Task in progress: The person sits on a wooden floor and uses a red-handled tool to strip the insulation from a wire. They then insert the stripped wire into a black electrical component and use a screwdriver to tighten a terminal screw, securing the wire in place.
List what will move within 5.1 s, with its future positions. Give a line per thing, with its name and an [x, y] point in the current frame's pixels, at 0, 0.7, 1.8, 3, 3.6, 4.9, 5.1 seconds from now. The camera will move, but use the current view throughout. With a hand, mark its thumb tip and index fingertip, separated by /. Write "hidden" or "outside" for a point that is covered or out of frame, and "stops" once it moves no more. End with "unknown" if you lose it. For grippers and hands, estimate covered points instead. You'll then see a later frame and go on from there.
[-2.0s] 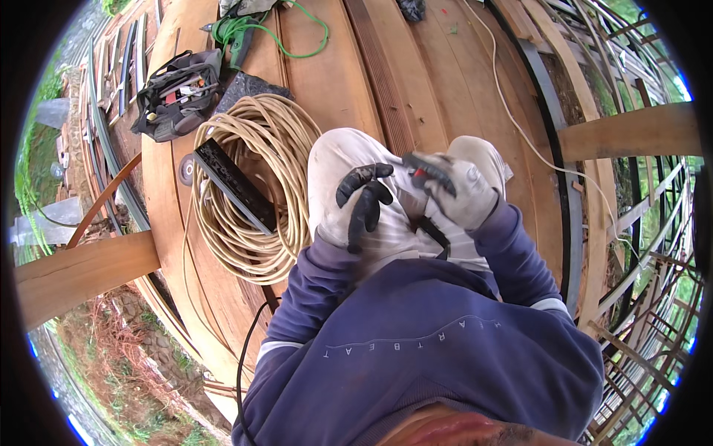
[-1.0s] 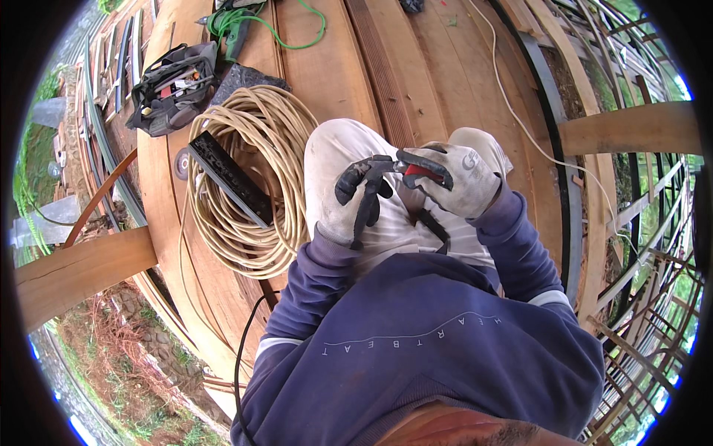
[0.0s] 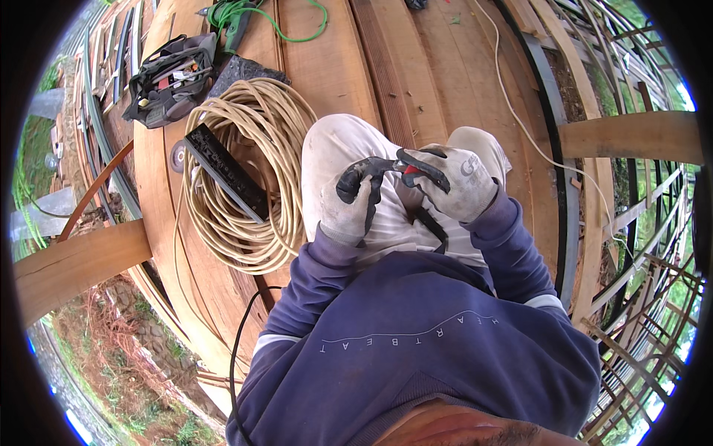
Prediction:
red-handled utility knife: [414, 171] [413, 160] [395, 155] [391, 106] [318, 103] stops
beige electrical cable: [380, 167] [368, 169] [372, 180] [352, 187] [327, 202] [312, 204] [312, 194]
left hand: [370, 178]/[381, 166] [364, 178]/[375, 167] [365, 187]/[374, 185] [358, 187]/[381, 196] [312, 183]/[324, 164] [284, 195]/[298, 174] [280, 183]/[288, 162]
right hand: [421, 181]/[409, 153] [425, 169]/[407, 154] [385, 162]/[386, 153] [388, 119]/[393, 98] [356, 214]/[343, 182] [344, 208]/[327, 205] [336, 201]/[323, 205]

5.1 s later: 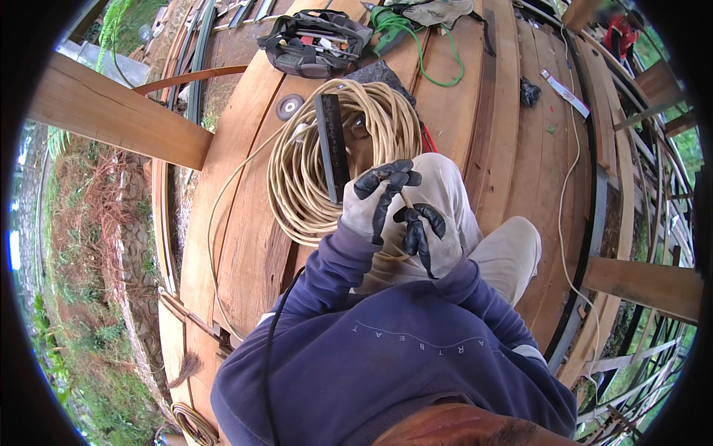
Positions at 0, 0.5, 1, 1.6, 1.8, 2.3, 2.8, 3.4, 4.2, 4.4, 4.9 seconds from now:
beige electrical cable: [405, 201] [426, 195] [389, 199] [435, 193] [464, 194] [427, 211] [428, 208] [432, 205] [458, 204] [449, 200] [429, 201]
black power strip housing: [332, 147] [332, 147] [332, 147] [332, 147] [336, 146] [315, 139] [342, 130] [370, 146] [374, 121] [336, 146] [352, 151]
left hand: [395, 177]/[406, 166] [319, 131]/[325, 109] unknown
right hand: [416, 218]/[402, 216] [429, 209]/[408, 209] [395, 226]/[383, 218] [439, 207]/[424, 194] [464, 212]/[454, 190] [437, 233]/[427, 206] [435, 235]/[421, 211] [441, 231]/[425, 212] [455, 228]/[443, 204] [453, 224]/[438, 204] [437, 229]/[424, 207]

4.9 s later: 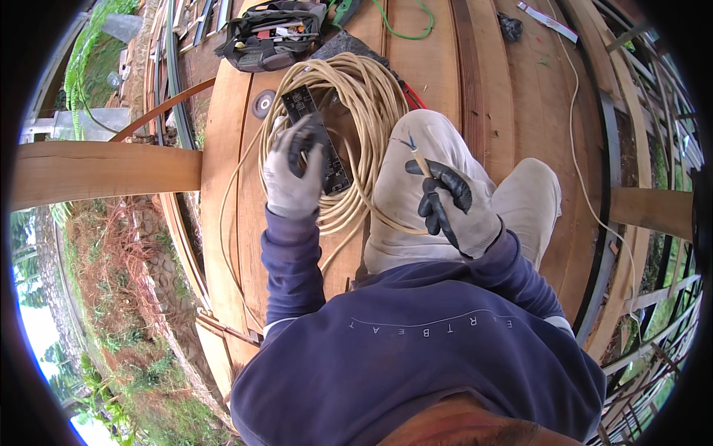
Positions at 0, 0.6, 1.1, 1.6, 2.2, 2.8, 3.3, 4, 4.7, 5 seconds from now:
beige electrical cable: [421, 163] [408, 165] [406, 173] [417, 165] [416, 174] [424, 138] [417, 125] [419, 110] [418, 123] [423, 116]
black power strip housing: [316, 139] [316, 139] [316, 139] [316, 139] [284, 123] [341, 120] [347, 135] [358, 131] [363, 133] [366, 137]
left hand: [318, 148]/[306, 118] [369, 159]/[379, 132] [383, 155]/[386, 136] [306, 143]/[300, 156] [283, 129]/[285, 117] [327, 156]/[337, 113] [336, 161]/[344, 122] [351, 154]/[357, 118] [347, 167]/[358, 125] [352, 164]/[361, 123]
right hand: [437, 192]/[418, 171] [421, 195]/[419, 171] [411, 206]/[410, 188] [420, 191]/[404, 179] [420, 196]/[400, 191] [420, 178]/[412, 157] [415, 164]/[419, 141] [425, 142]/[420, 123] [420, 155]/[427, 134] [420, 149]/[431, 128]

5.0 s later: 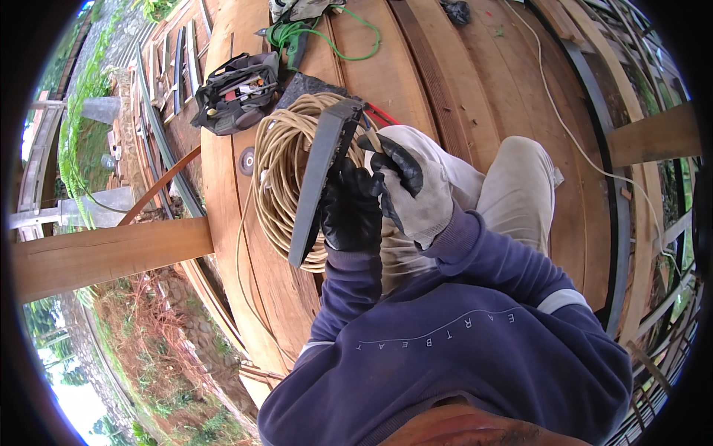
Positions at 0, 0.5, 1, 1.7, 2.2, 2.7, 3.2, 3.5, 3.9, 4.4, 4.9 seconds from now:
beige electrical cable: [374, 142] [380, 123] [383, 123] [377, 122] [371, 123] [370, 122] [372, 119] [380, 123] [378, 125] [355, 162] [372, 117]
black power strip housing: [324, 181] [322, 175] [326, 177] [331, 188] [327, 194] [325, 193] [330, 185] [339, 171] [306, 161] [276, 166] [296, 162]
left hand: [327, 204]/[325, 164] [331, 180]/[328, 152] [341, 176]/[338, 149] [354, 188]/[347, 163] [350, 192]/[345, 169] [348, 189]/[345, 165] [374, 162]/[368, 138] [372, 156]/[362, 133] [324, 160]/[321, 129] [285, 192]/[295, 150] [315, 182]/[304, 144]
right hand: [382, 173]/[386, 150] [388, 157]/[386, 134] [391, 149]/[394, 114] [389, 148]/[389, 111] [387, 157]/[383, 117] [388, 153]/[383, 112] [385, 151]/[381, 117] [389, 141]/[387, 115] [389, 122]/[371, 152] [370, 178]/[350, 173] [375, 154]/[367, 121]

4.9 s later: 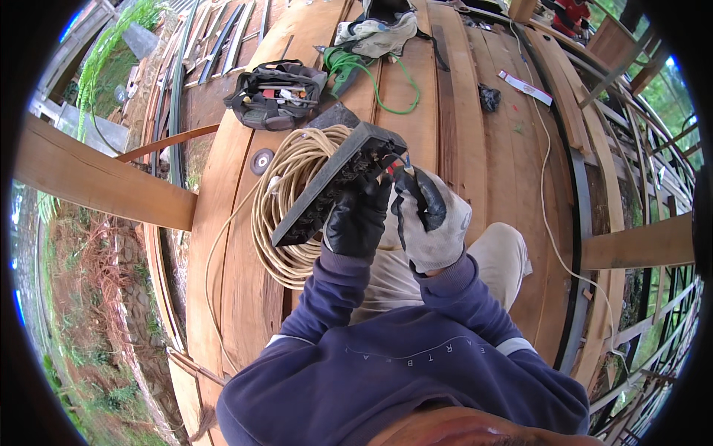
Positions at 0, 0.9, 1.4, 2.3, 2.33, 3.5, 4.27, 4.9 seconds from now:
beige electrical cable: [410, 172] [407, 156] [412, 156] [388, 174] [388, 174] [402, 199] [399, 198] [406, 200]
black power strip housing: [338, 183] [341, 199] [350, 200] [309, 175] [307, 171] [353, 131] [345, 146] [346, 150]
left hand: [341, 206]/[344, 170] [357, 203]/[356, 172] [369, 202]/[367, 170] [335, 173]/[338, 159] [335, 170]/[336, 155] [372, 163]/[373, 147] [379, 181]/[385, 168] [386, 185]/[387, 174]
right hand: [401, 202]/[406, 173] [404, 176]/[411, 153] [407, 177]/[417, 153] [392, 192]/[396, 175] [391, 192]/[395, 176] [413, 215]/[409, 199] [404, 221]/[404, 202] [414, 208]/[422, 191]

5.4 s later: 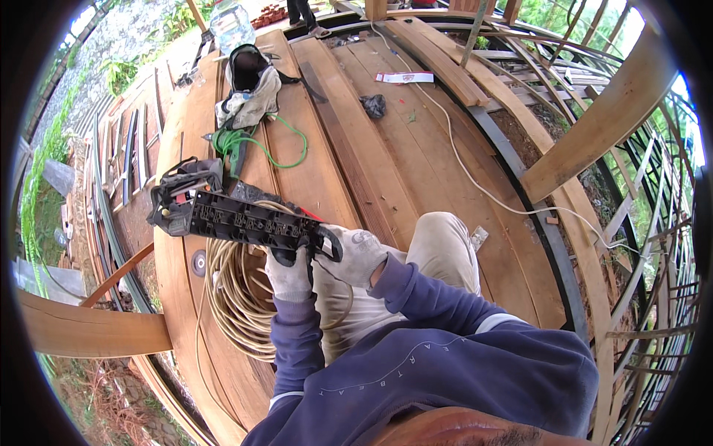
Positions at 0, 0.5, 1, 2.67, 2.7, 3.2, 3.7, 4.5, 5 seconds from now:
beige electrical cable: [315, 252] [317, 258] [318, 264] [324, 275] [324, 277] [297, 260] [293, 258] [303, 235] [303, 241]
black power strip housing: [255, 224] [256, 234] [264, 239] [257, 237] [255, 242] [253, 290] [265, 276] [287, 260] [290, 264]
left hand: [302, 243]/[291, 232] [304, 253]/[293, 240] [303, 255]/[299, 242] [298, 265]/[294, 256] [296, 267]/[291, 257] [275, 266]/[273, 252] [282, 272]/[287, 253] [287, 259]/[277, 240] [294, 265]/[283, 247]
right hand: [318, 254]/[319, 232] [318, 256]/[317, 240] [324, 267]/[317, 250] [340, 263]/[337, 247] [339, 269]/[336, 255] [313, 283]/[302, 281] [308, 268]/[299, 276] [303, 232]/[303, 235] [303, 242]/[309, 228]

